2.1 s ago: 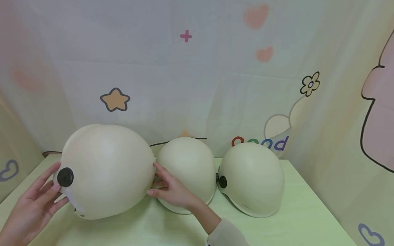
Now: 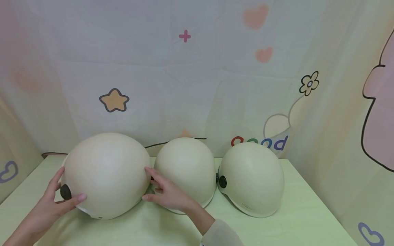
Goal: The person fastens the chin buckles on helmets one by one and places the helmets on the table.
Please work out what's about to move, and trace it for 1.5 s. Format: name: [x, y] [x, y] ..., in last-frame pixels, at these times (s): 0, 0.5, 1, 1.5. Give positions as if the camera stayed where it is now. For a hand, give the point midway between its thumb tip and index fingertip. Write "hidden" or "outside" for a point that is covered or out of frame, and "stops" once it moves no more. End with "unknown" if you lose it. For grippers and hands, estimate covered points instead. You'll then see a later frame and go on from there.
right hand: [150, 177] [149, 180] [154, 182] [164, 180]

